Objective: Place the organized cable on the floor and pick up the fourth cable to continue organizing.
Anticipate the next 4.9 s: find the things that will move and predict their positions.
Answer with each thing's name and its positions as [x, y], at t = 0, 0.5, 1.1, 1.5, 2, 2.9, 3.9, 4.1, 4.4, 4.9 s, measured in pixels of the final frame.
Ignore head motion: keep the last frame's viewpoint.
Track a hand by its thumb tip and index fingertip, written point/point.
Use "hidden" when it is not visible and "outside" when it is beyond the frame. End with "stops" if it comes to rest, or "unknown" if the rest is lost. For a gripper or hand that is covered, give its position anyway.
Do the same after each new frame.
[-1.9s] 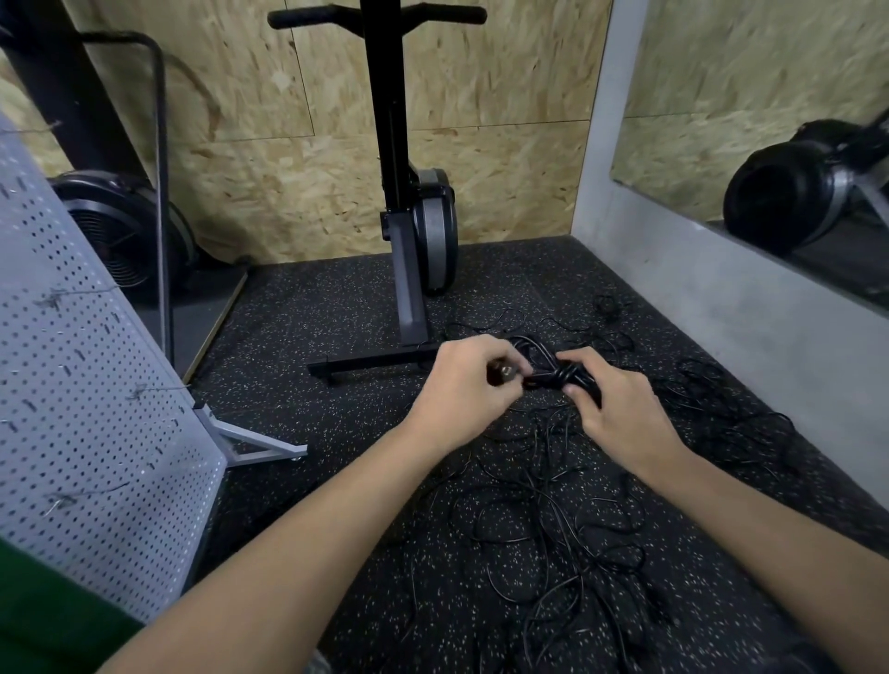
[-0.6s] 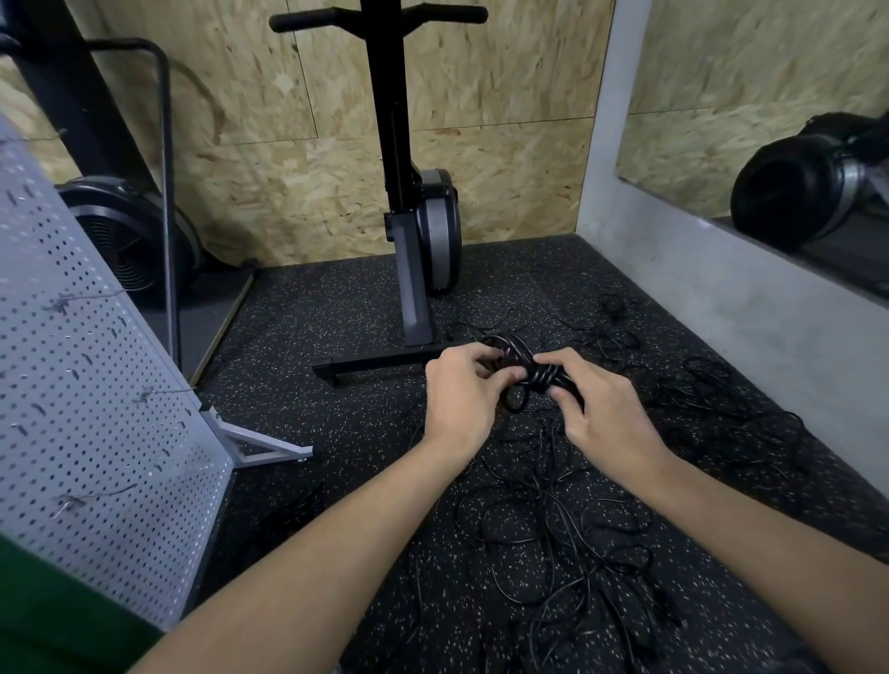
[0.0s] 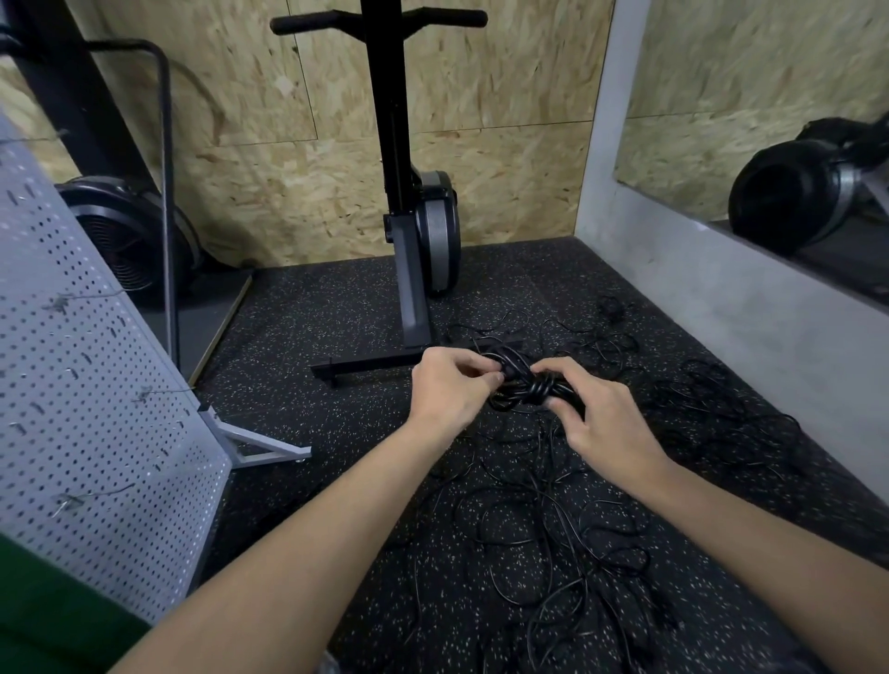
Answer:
black power cable, tightly bundled: [528, 382] [527, 382] [527, 390] [525, 403] [522, 405] [521, 410] [501, 423] [492, 420] [485, 422] [348, 467]
left hand: [500, 372]/[499, 365] [496, 372]/[491, 367] [501, 380]/[487, 360] [494, 384]/[503, 346] [501, 438]/[514, 367] [486, 384]/[514, 379] [507, 453]/[516, 402] [501, 440]/[493, 409] [485, 444]/[478, 413] [375, 460]/[362, 450]
right hand: [550, 402]/[535, 366] [547, 400]/[524, 360] [547, 408]/[523, 373] [552, 416]/[526, 385] [551, 416]/[524, 388] [543, 420]/[516, 390] [509, 430]/[503, 420] [511, 430]/[500, 419] [506, 432]/[495, 421] [451, 503]/[445, 446]

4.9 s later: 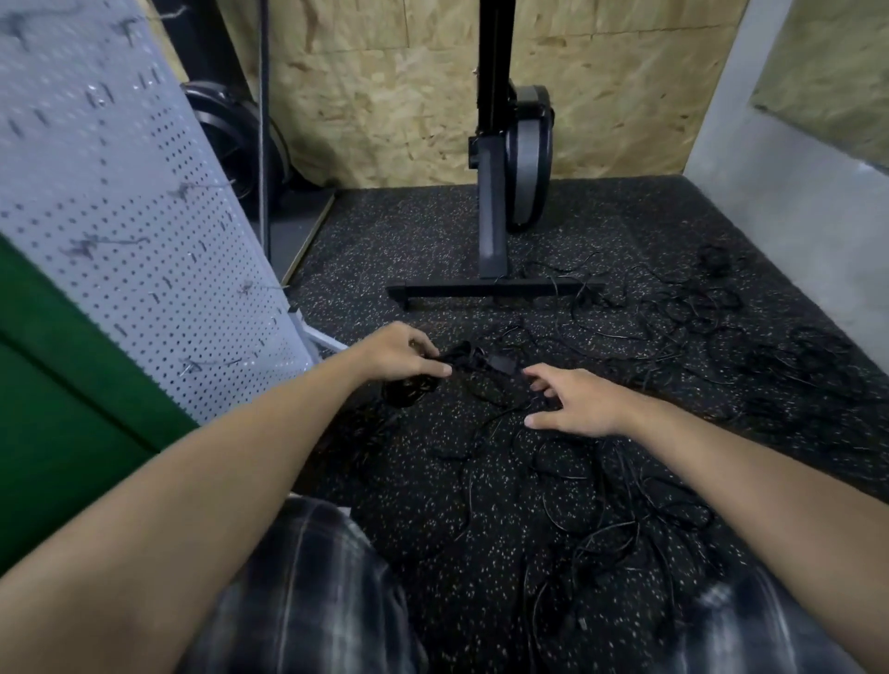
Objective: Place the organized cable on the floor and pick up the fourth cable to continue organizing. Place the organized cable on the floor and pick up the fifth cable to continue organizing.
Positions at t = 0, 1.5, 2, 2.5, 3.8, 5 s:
black power cable, tightly bundled: [424, 375] [383, 454] [383, 454] hidden hidden hidden
long black power cable: hidden [468, 428] [463, 471] [529, 437] [627, 270] [588, 239]
left hand: [452, 371]/[439, 361] [436, 475]/[427, 459] [451, 545]/[451, 542] [531, 421]/[535, 417] [608, 296]/[615, 304] [535, 200]/[551, 202]
right hand: [523, 422]/[521, 369] [506, 473]/[507, 442] [546, 518]/[546, 481] [528, 459]/[537, 442] [705, 262]/[684, 240] [607, 281]/[599, 281]

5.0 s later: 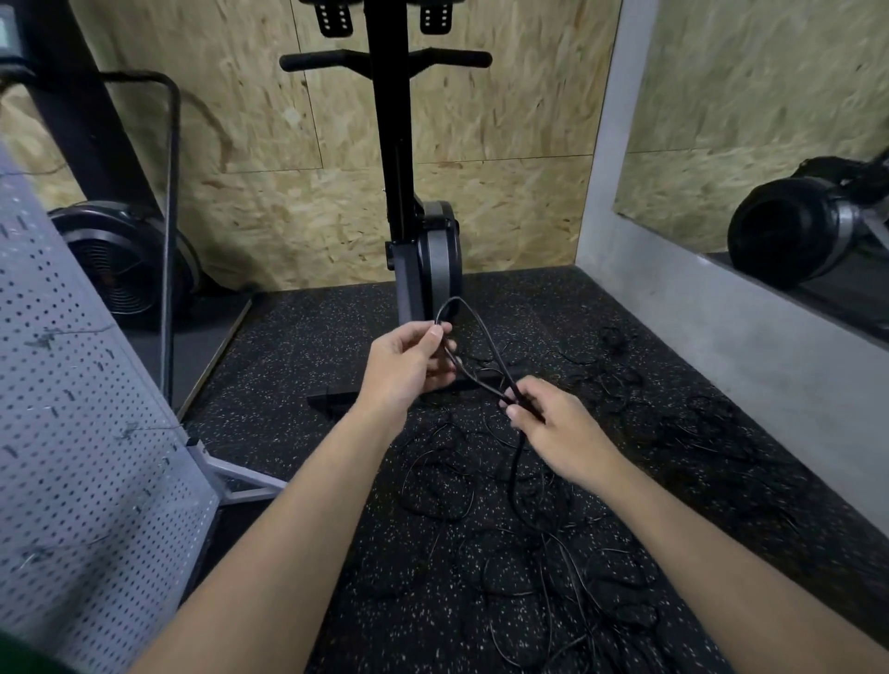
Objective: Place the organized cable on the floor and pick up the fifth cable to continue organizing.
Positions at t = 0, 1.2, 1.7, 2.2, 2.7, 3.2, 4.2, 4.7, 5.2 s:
long black power cable: [489, 364] [529, 381] [506, 406] [504, 427] [500, 436] [513, 419] [509, 393] stops
left hand: [434, 333]/[449, 332] [505, 403]/[504, 399] [483, 382]/[479, 373] [481, 408]/[476, 393] [482, 415]/[484, 396] [483, 449]/[480, 416] [473, 390]/[485, 392] [494, 391]/[488, 392] [486, 387]/[481, 385]
right hand: [512, 404]/[504, 404] [559, 408]/[544, 385] [507, 435]/[519, 449] [522, 443]/[506, 435] [525, 447]/[502, 436] [549, 432]/[551, 455] [543, 405]/[522, 410] [520, 431]/[527, 439] [512, 431]/[527, 449]

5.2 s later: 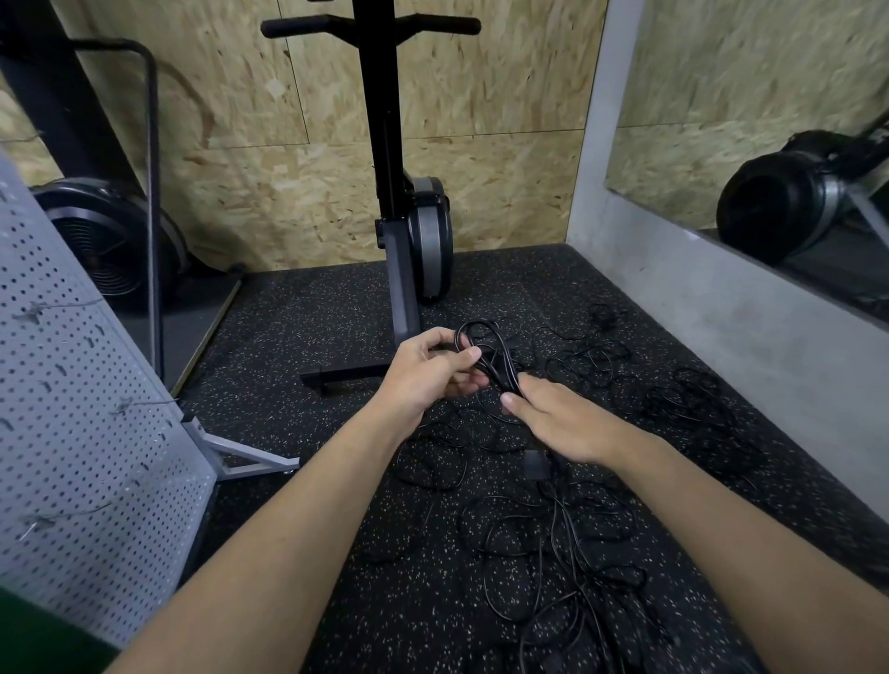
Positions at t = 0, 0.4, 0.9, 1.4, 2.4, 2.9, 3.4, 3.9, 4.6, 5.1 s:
long black power cable: [497, 364] [504, 361] [516, 336] [529, 334] [512, 354] [494, 356] [511, 355] [515, 363] [522, 329] [534, 292]
left hand: [477, 353]/[472, 351] [480, 348]/[478, 345] [502, 433]/[529, 404] [503, 454]/[508, 461] [483, 314]/[482, 315] [458, 318]/[458, 344] [475, 372]/[483, 377] [478, 358]/[487, 369] [520, 453]/[539, 440] [501, 443]/[506, 459]
right hand: [503, 395]/[517, 413] [514, 393]/[522, 411] [521, 359]/[513, 379] [536, 351]/[521, 366] [507, 383]/[533, 386] [523, 357]/[499, 358] [523, 382]/[514, 386] [514, 400]/[513, 402] [520, 362]/[516, 383] [529, 327]/[525, 345]

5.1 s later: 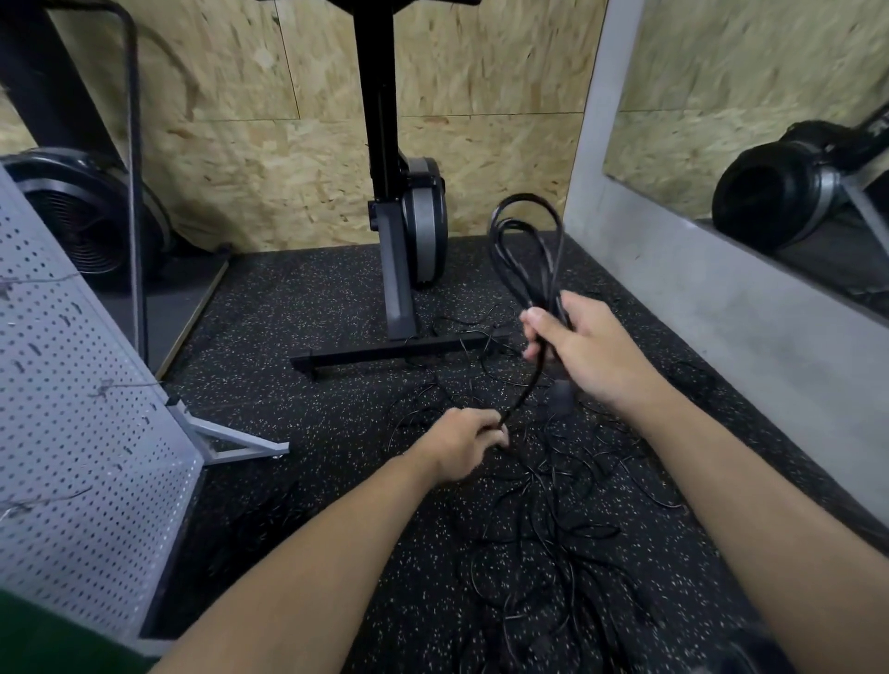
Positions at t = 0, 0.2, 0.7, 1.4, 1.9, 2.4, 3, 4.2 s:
long black power cable: [535, 275] [558, 295] [514, 341] [495, 360] [492, 385] [507, 351] [505, 344] [533, 310]
left hand: [497, 430]/[502, 446] [460, 380]/[463, 399] [480, 329]/[480, 331] [477, 325]/[463, 306] [465, 351]/[457, 362] [460, 379]/[470, 382] [468, 347]/[473, 349] [503, 462]/[514, 463]
right hand: [530, 312]/[526, 330] [563, 326]/[563, 343] [521, 352]/[532, 360] [501, 393]/[519, 406] [512, 397]/[521, 416] [520, 369]/[523, 393] [512, 373]/[500, 377] [525, 337]/[513, 346]

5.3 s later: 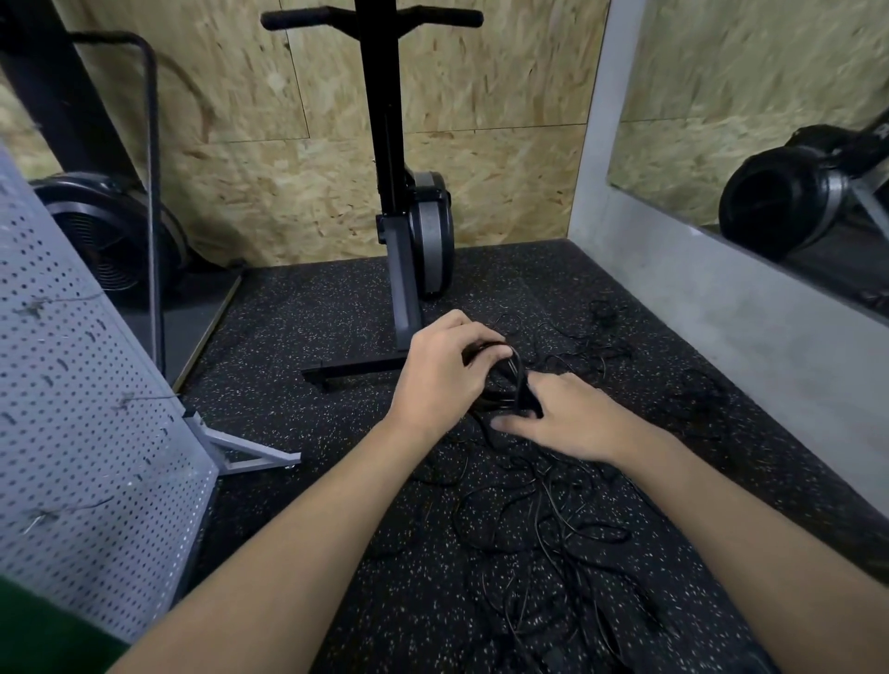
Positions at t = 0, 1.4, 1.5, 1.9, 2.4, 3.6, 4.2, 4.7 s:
long black power cable: [503, 378] [572, 346] [573, 338] [568, 332] [535, 367] [603, 363] [537, 383] [533, 372]
left hand: [502, 346]/[499, 339] [502, 388]/[513, 400] [491, 363]/[505, 373] [508, 363]/[513, 359] [510, 383]/[521, 421] [508, 389]/[501, 406] [526, 371]/[512, 358] [474, 395]/[487, 383]
right hand: [487, 419]/[515, 411] [578, 371]/[579, 390] [579, 367]/[579, 382] [566, 357]/[559, 379] [531, 401]/[523, 393] [589, 382]/[585, 390] [520, 414]/[515, 400] [546, 403]/[535, 410]

